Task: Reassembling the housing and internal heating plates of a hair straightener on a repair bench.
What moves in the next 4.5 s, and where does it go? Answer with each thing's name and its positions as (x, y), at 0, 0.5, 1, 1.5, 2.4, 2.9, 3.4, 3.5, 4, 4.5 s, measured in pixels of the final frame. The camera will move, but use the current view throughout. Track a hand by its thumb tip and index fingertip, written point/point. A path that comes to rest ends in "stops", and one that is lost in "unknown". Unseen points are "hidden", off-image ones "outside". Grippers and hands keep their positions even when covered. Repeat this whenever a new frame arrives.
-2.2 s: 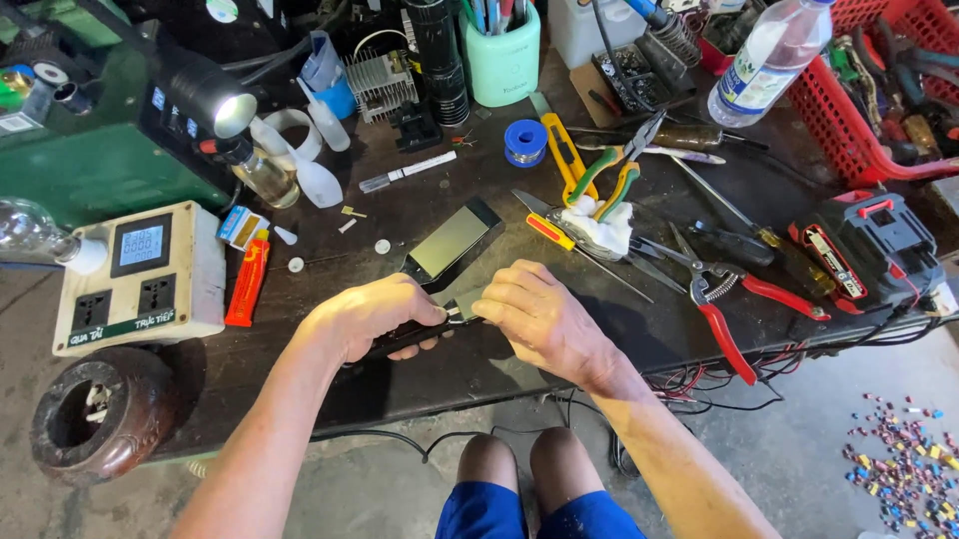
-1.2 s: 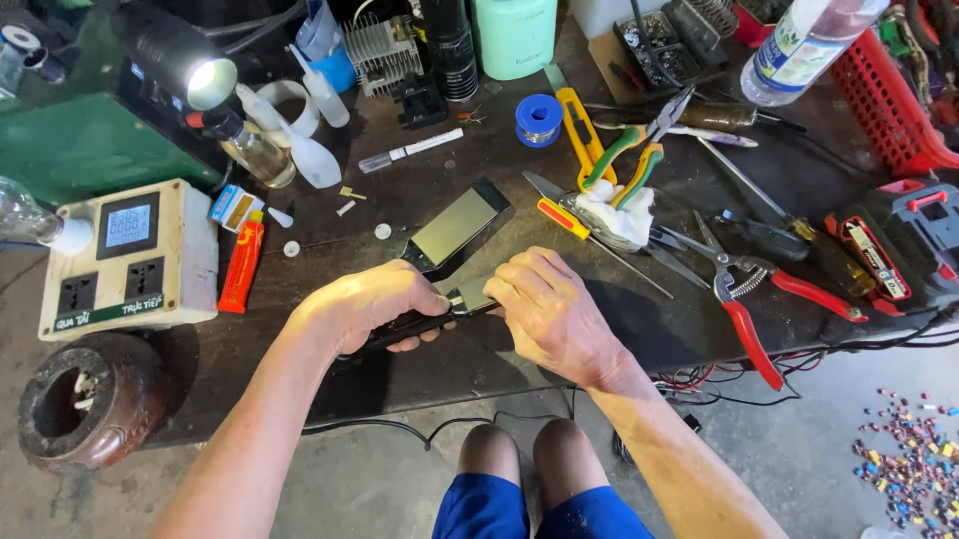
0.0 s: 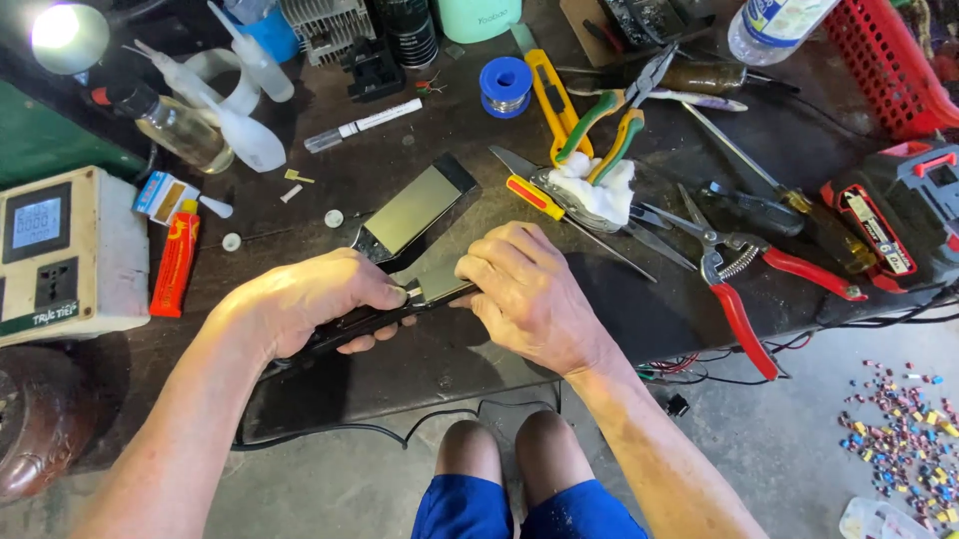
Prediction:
black hair straightener: (415, 293) (418, 293) (419, 292) (418, 293) (420, 296) (416, 298) (409, 307) stops
left hand: (403, 304)/(396, 323) (405, 302)/(401, 323) (407, 303)/(405, 322) (404, 302)/(410, 320) (406, 307)/(408, 320) (404, 324)/(395, 299) (386, 321)/(388, 311) (385, 322)/(387, 310) (384, 322)/(386, 307) (375, 324)/(383, 307)
right hand: (450, 285)/(462, 277) (455, 282)/(456, 278) (455, 282)/(462, 278) (457, 280)/(463, 276) (474, 289)/(460, 251) (457, 290)/(473, 222) (456, 299)/(464, 272) (455, 299)/(464, 272) (446, 308)/(465, 265) (472, 293)/(466, 272)

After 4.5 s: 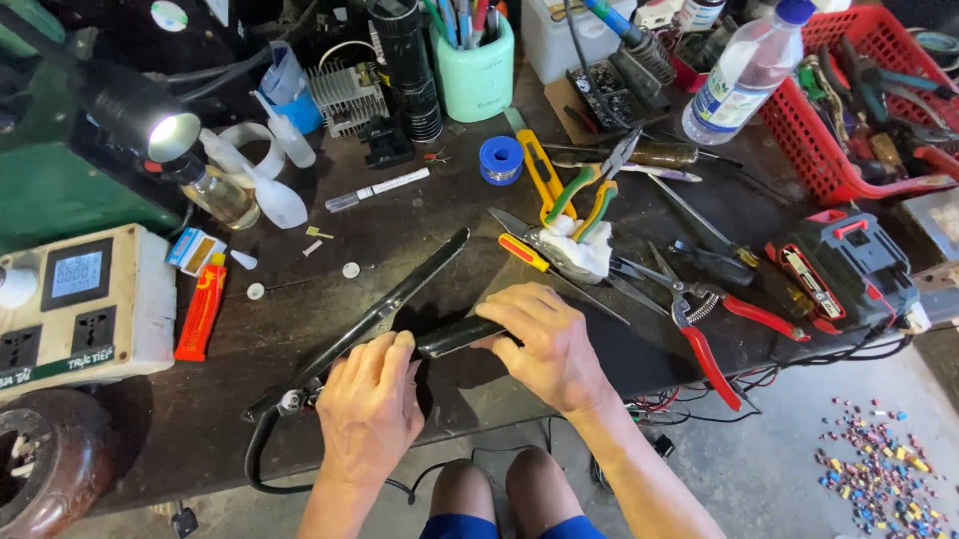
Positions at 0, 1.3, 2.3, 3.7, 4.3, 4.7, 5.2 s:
left hand: (398, 359)/(408, 343) (410, 358)/(417, 339) (405, 360)/(417, 340) (420, 348)/(413, 336) (420, 345)/(417, 337) (420, 335)/(421, 334) (427, 350)/(423, 327)
right hand: (485, 330)/(481, 311) (492, 326)/(471, 318) (489, 327)/(471, 320) (473, 327)/(479, 287) (478, 327)/(478, 291) (474, 325)/(473, 283) (477, 321)/(475, 281)

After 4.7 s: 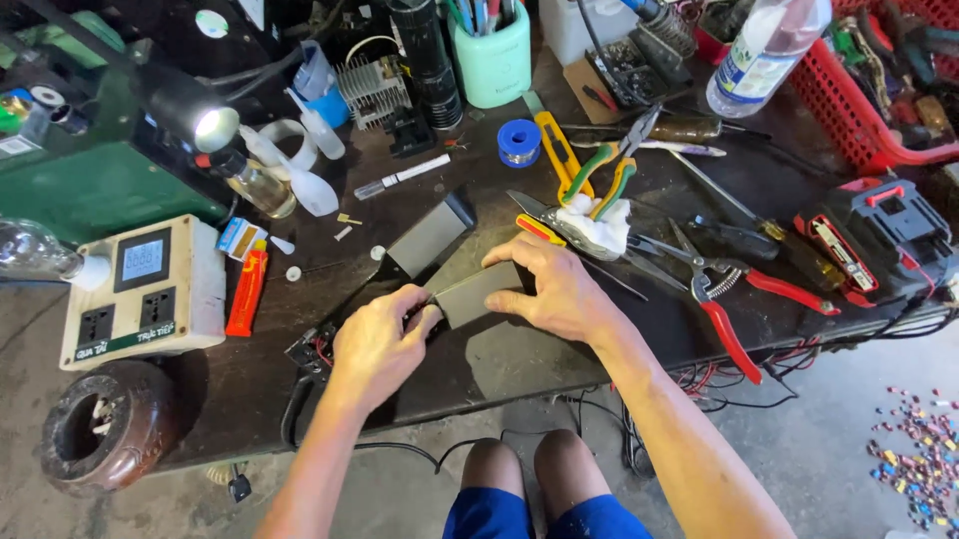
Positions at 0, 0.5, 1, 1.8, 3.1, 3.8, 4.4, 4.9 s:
black hair straightener: (441, 308) (440, 307) (436, 317) (435, 340) (446, 327) (444, 338) (431, 333) (388, 300)
yellow and red handled screwdriver: hidden hidden hidden hidden (511, 221) (437, 298) (396, 365) (412, 326)
left hand: (434, 312)/(436, 313) (441, 326)/(439, 306) (439, 345)/(441, 324) (407, 378)/(417, 343) (436, 358)/(435, 330) (436, 373)/(437, 354) (417, 391)/(427, 368) (426, 374)/(430, 366)
right hand: (486, 303)/(484, 263) (489, 299)/(486, 260) (481, 332)/(480, 278) (474, 344)/(467, 292) (520, 233)/(524, 224) (438, 317)/(424, 276) (401, 368)/(367, 366) (390, 301)/(367, 291)

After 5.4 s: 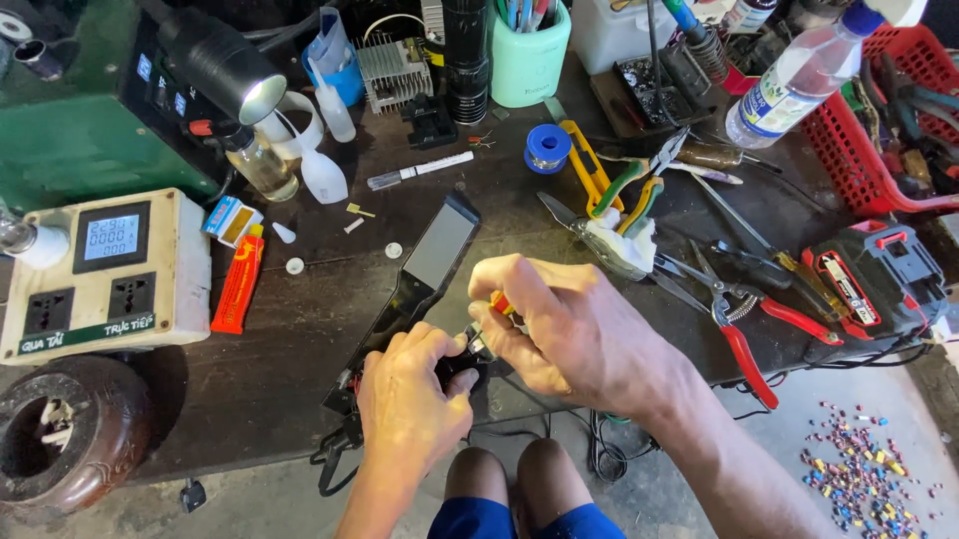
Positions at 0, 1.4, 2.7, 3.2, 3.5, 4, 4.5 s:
black hair straightener: (468, 344) (463, 347) (406, 298) stops
yellow and red handled screwdriver: (498, 305) (478, 326) hidden hidden hidden hidden hidden
left hand: (464, 379)/(456, 362) (462, 377)/(457, 361) (472, 359)/(460, 367) (442, 385)/(454, 377) (444, 390)/(452, 370) (456, 380)/(454, 364) (456, 378)/(457, 359)
right hand: (478, 317)/(489, 294) (481, 348)/(471, 308) (403, 356)/(457, 326) (444, 331)/(453, 301) (430, 334)/(483, 322) (450, 332)/(459, 305) (480, 350)/(438, 322)

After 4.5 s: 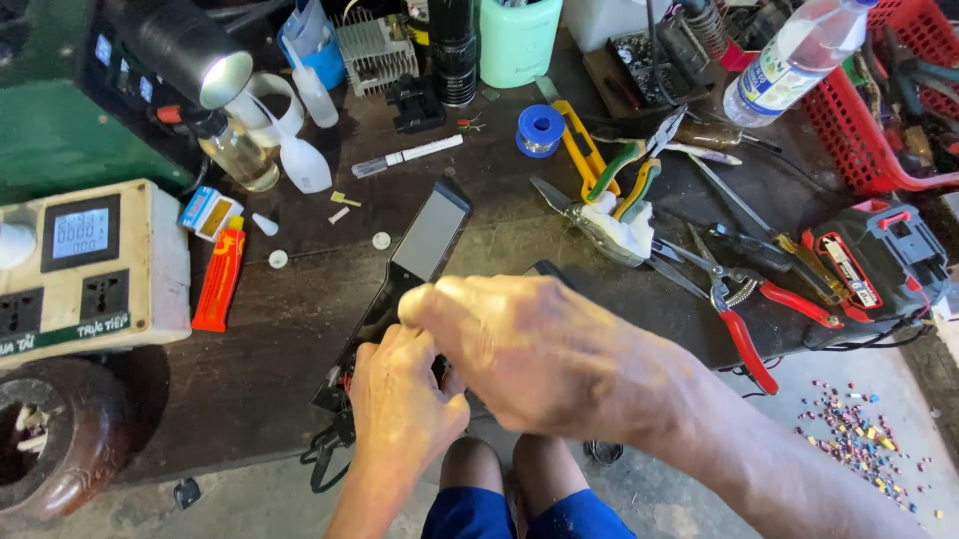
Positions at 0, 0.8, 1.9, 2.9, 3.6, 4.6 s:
right hand: (462, 357)/(416, 329) (453, 329)/(453, 307) (413, 310)/(439, 264) (443, 316)/(486, 304) (512, 315)/(468, 306) (510, 325)/(463, 302)

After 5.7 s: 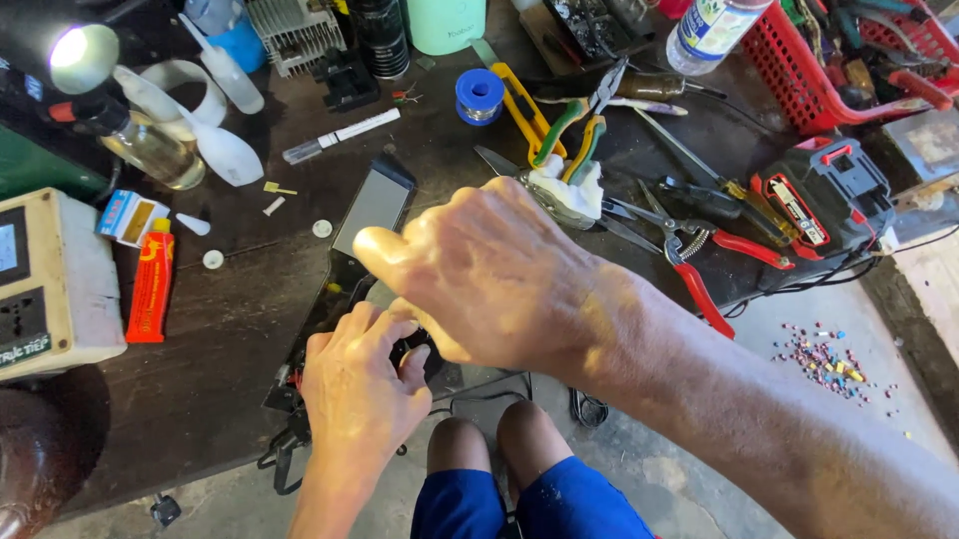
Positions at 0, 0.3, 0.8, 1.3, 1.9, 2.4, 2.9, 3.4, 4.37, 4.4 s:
black hair straightener: (342, 292) (343, 293) (345, 285) (408, 342) (410, 341) (400, 319) (400, 331) (421, 329) stops
yellow and red handled screwdriver: hidden hidden hidden (600, 229) (569, 248) stops
left hand: (408, 359)/(408, 331) (403, 363)/(406, 342) (408, 362)/(407, 342) (370, 434)/(318, 418) (353, 425)/(316, 369) (323, 397)/(309, 353) (340, 400)/(317, 356) (417, 334)/(410, 317) (448, 325)/(419, 315) (448, 325)/(419, 315)
right hand: (452, 291)/(439, 279) (424, 284)/(426, 274) (439, 296)/(426, 278) (606, 237)/(602, 229) (493, 289)/(491, 258) (448, 301)/(437, 274) (452, 317)/(454, 290) (461, 319)/(460, 283) (464, 307)/(467, 294) (465, 308)/(466, 294)

